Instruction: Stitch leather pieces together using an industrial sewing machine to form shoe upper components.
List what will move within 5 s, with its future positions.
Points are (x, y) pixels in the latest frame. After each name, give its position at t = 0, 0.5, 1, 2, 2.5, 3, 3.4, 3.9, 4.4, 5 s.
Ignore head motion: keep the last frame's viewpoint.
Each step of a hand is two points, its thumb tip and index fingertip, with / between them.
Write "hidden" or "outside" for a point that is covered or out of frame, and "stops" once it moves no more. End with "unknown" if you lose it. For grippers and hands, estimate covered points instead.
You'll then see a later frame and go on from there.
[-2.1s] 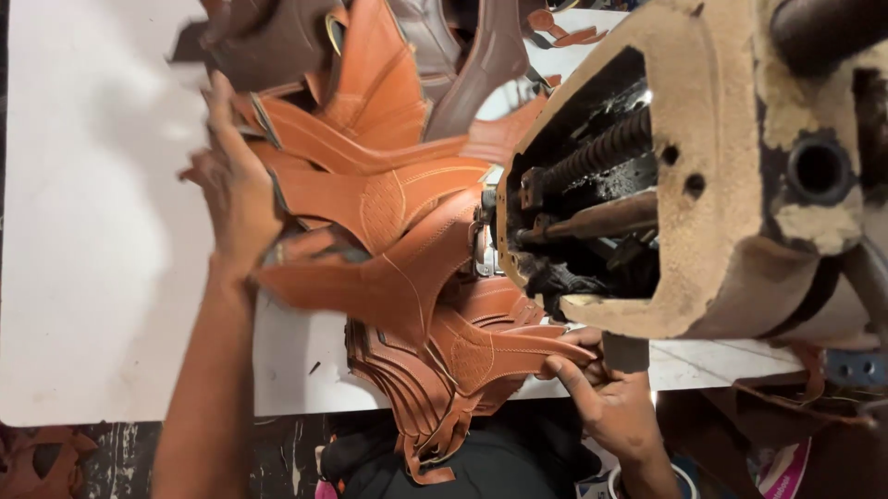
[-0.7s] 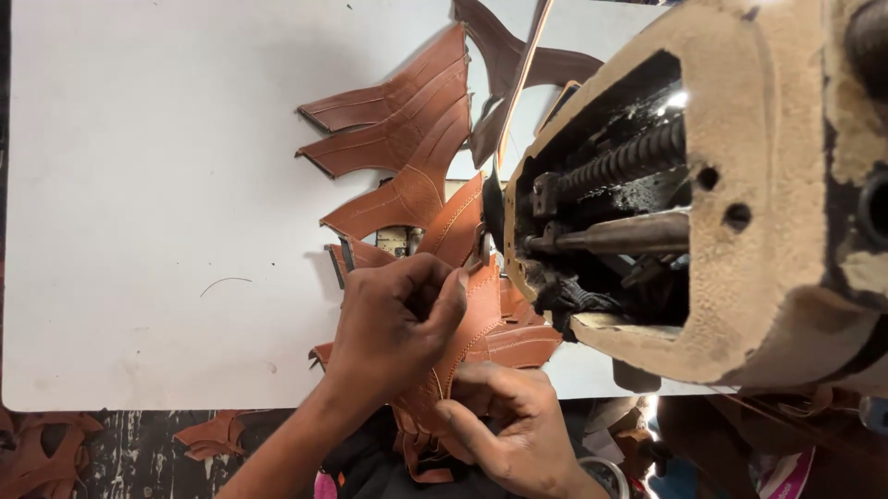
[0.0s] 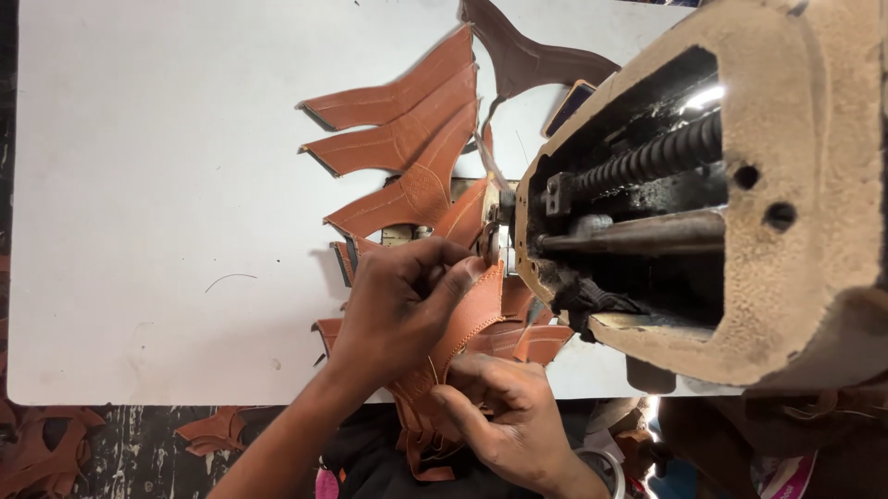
tan leather upper piece: (437, 337) (433, 286) (430, 186) (430, 186) (430, 186) (430, 186) (430, 186) hidden hidden hidden
tan leather upper piece: hidden hidden (483, 362) (438, 343) (424, 285) (445, 141) stops
tan leather upper piece: hidden hidden hidden hidden hidden (509, 368) (474, 381) (442, 348) (431, 313) (432, 169)
left hand: (475, 263)/(475, 265) (489, 184)/(484, 207) (491, 330)/(463, 307) (477, 266)/(473, 271) (481, 189)/(473, 198) (484, 342)/(475, 333) (516, 351)/(510, 354) (479, 276)/(476, 268) (478, 228)/(474, 240) (506, 345)/(513, 329)
right hand: (441, 392)/(447, 374) (442, 326)/(441, 302) (542, 356)/(562, 333) (436, 387)/(438, 372) (443, 312)/(442, 302) (540, 379)/(553, 342) (542, 376)/(547, 356) (450, 377)/(456, 379) (446, 331)/(443, 335) (522, 375)/(534, 338)

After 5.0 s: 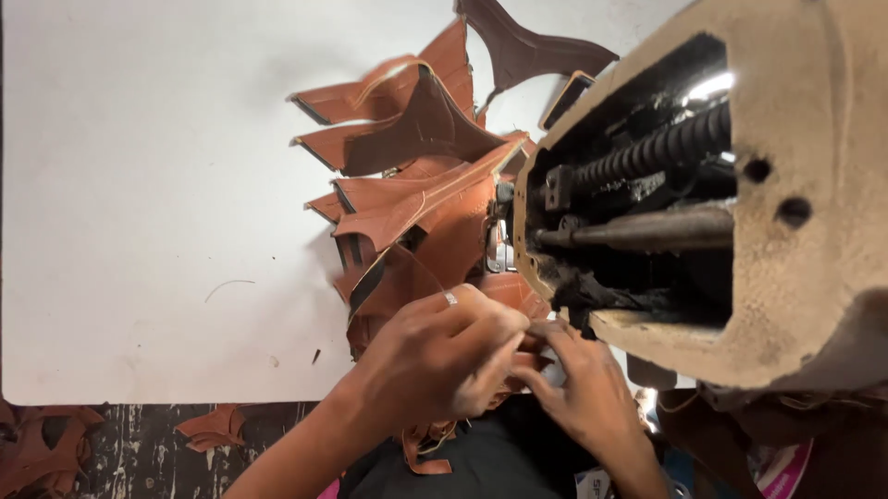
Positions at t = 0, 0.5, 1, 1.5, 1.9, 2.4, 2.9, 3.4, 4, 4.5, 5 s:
tan leather upper piece: (479, 363) (464, 369) (448, 341) (436, 325) (421, 277) (471, 182) stops
tan leather upper piece: hidden hidden hidden hidden hidden (469, 385) (497, 398) (455, 347) (429, 301) (424, 254) (424, 254)
tan leather upper piece: hidden hidden hidden hidden hidden hidden hidden hidden hidden (474, 389) (504, 386)
left hand: (498, 340)/(505, 324) (512, 346)/(504, 348) (466, 281)/(455, 294) (459, 260)/(448, 276) (469, 195)/(455, 209) (499, 335)/(461, 317) (516, 351)/(504, 357) (474, 272)/(454, 297) (475, 225)/(462, 240) (503, 305)/(489, 284) (532, 395)/(521, 385)
right hand: (517, 371)/(529, 335) (547, 357)/(554, 343) (446, 393)/(447, 384) (441, 371)/(448, 376) (449, 326)/(447, 308) (517, 386)/(537, 366) (548, 386)/(561, 369) (443, 400)/(433, 387) (443, 345)/(436, 336) (515, 365)/(529, 328) (536, 393)/(546, 376)

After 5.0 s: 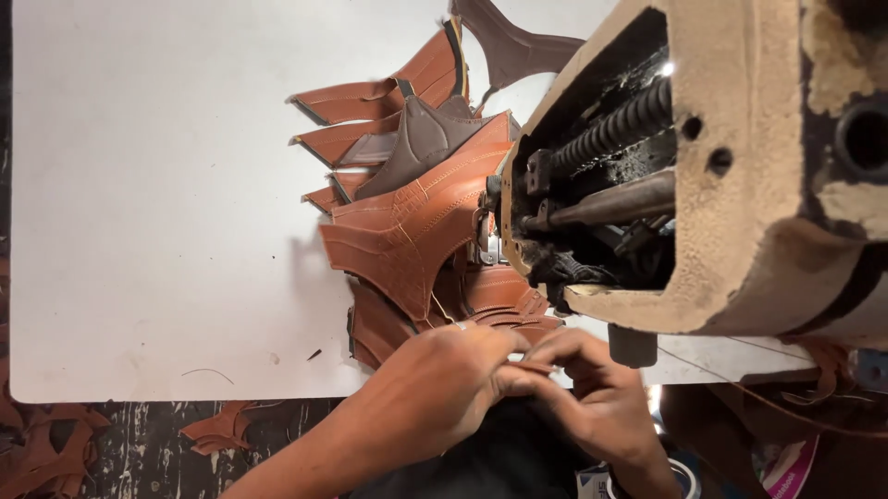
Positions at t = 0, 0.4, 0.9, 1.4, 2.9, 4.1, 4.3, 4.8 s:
tan leather upper piece: (486, 367) (440, 334) (420, 306) (408, 257) (404, 131) stops
tan leather upper piece: hidden hidden hidden hidden (423, 311) (413, 261) stops
tan leather upper piece: hidden hidden hidden hidden hidden (493, 354) (466, 349) (468, 341)
left hand: (518, 379)/(506, 370) (464, 266)/(458, 277) (456, 240)/(454, 250) (465, 196)/(459, 191) (459, 244)/(459, 251) (530, 374)/(520, 357) (496, 314)/(494, 315) (499, 340)/(493, 335)
right hand: (524, 381)/(535, 364) (464, 375)/(468, 348) (425, 365)/(435, 356) (462, 324)/(461, 310) (432, 366)/(439, 366) (539, 370)/(537, 355) (524, 342)/(524, 311) (524, 382)/(553, 343)

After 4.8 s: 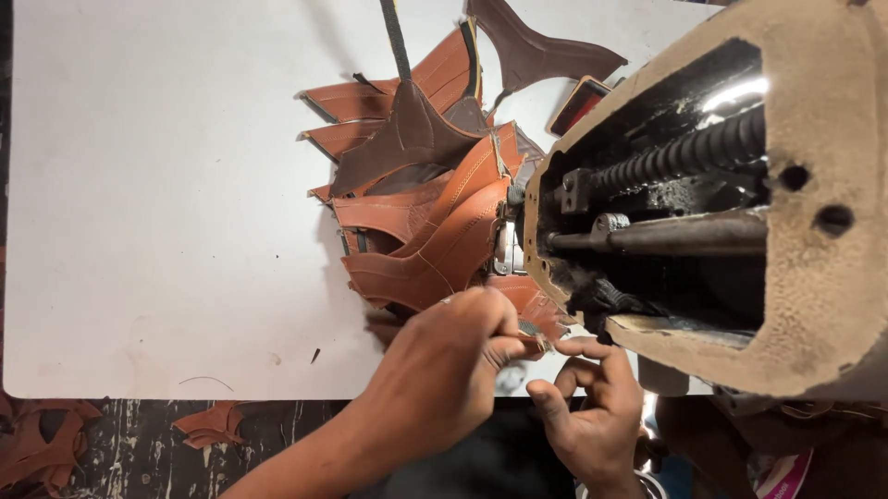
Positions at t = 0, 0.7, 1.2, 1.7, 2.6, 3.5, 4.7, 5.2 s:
tan leather upper piece: (479, 344) (448, 333) (445, 322) (429, 274) (535, 98) stops
tan leather upper piece: hidden hidden hidden hidden (516, 330) (452, 315) (409, 127) (409, 127)
tan leather upper piece: hidden hidden hidden hidden hidden hidden (505, 301) (517, 328)
left hand: (509, 342)/(503, 337) (481, 256)/(478, 259) (482, 240)/(484, 241) (491, 180)/(488, 180) (536, 338)/(513, 326) (486, 244)/(477, 262) (495, 350)/(514, 314) (540, 327)/(527, 326)
right hand: (530, 383)/(559, 343) (440, 377)/(453, 403) (440, 366)/(427, 379) (449, 313)/(438, 322) (554, 335)/(556, 320) (451, 371)/(446, 360) (531, 304)/(544, 287) (558, 340)/(572, 321)

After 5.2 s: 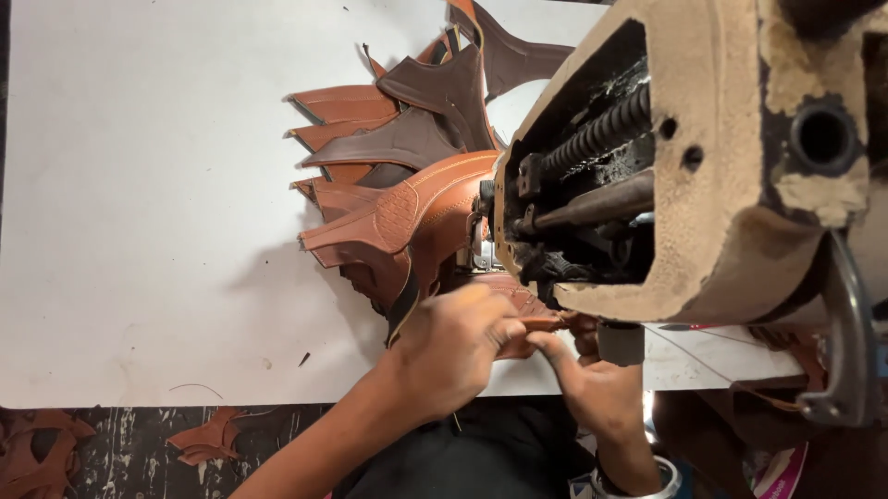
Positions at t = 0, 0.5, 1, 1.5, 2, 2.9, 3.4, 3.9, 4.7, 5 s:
tan leather upper piece: (493, 330) (431, 333) (410, 291) (459, 113) stops
tan leather upper piece: hidden hidden hidden (485, 321) (495, 340) (403, 317) (409, 274) (391, 211) stops
tan leather upper piece: hidden hidden hidden hidden hidden hidden hidden (483, 320) (456, 334) (445, 328)
left hand: (512, 327)/(500, 326) (456, 266)/(444, 286) (455, 217)/(448, 232) (467, 260)/(463, 249) (505, 344)/(505, 351) (451, 239)/(450, 248) (469, 207)/(462, 189) (476, 310)/(451, 297) (484, 288)/(478, 306) (468, 269)/(463, 282)
right hand: (535, 342)/(548, 323) (425, 382)/(432, 386) (423, 331)/(407, 349) (494, 305)/(501, 285) (531, 355)/(531, 335) (433, 345)/(418, 358) (459, 311)/(458, 316) (521, 322)/(532, 312) (484, 374)/(481, 359) (443, 382)/(440, 370)

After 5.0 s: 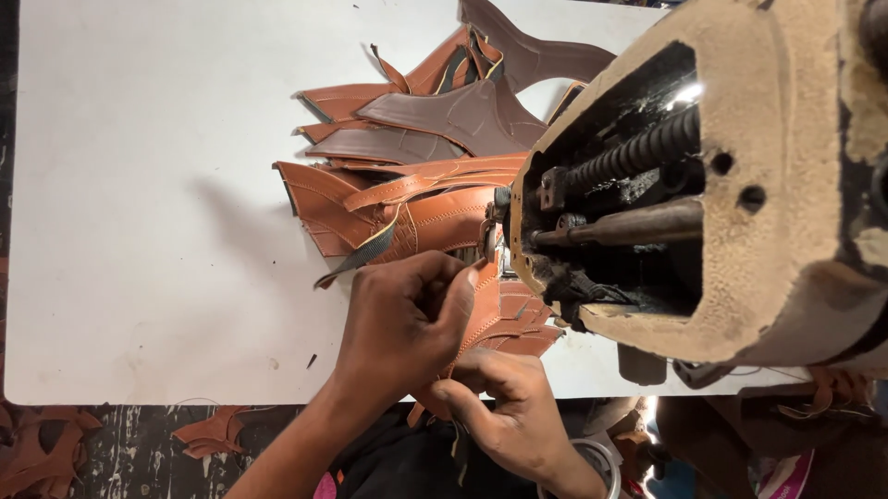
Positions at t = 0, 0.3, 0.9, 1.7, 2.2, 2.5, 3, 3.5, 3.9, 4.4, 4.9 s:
tan leather upper piece: (444, 335) (435, 322) (414, 277) (384, 195) stops
tan leather upper piece: hidden hidden hidden (478, 345) (443, 334) (443, 317) (419, 280) (392, 249) stops
tan leather upper piece: hidden hidden hidden hidden hidden hidden hidden (477, 336) (497, 363) (443, 329) (431, 286)
left hand: (469, 273)/(463, 287) (462, 258)/(461, 263) (463, 227)/(464, 208) (502, 321)/(500, 335) (471, 272)/(468, 275) (467, 252)/(472, 253) (471, 211)/(464, 200) (462, 313)/(443, 320) (523, 381)/(525, 360) (470, 270)/(462, 284) (467, 225)/(463, 245)
right hand: (440, 386)/(437, 374) (433, 369)/(431, 359) (477, 311)/(479, 288) (517, 361)/(521, 346) (441, 379)/(442, 366) (445, 361)/(441, 352) (460, 316)/(461, 300) (517, 335)/(536, 302) (528, 384)/(539, 357) (435, 386)/(440, 378) (435, 343)/(436, 347)

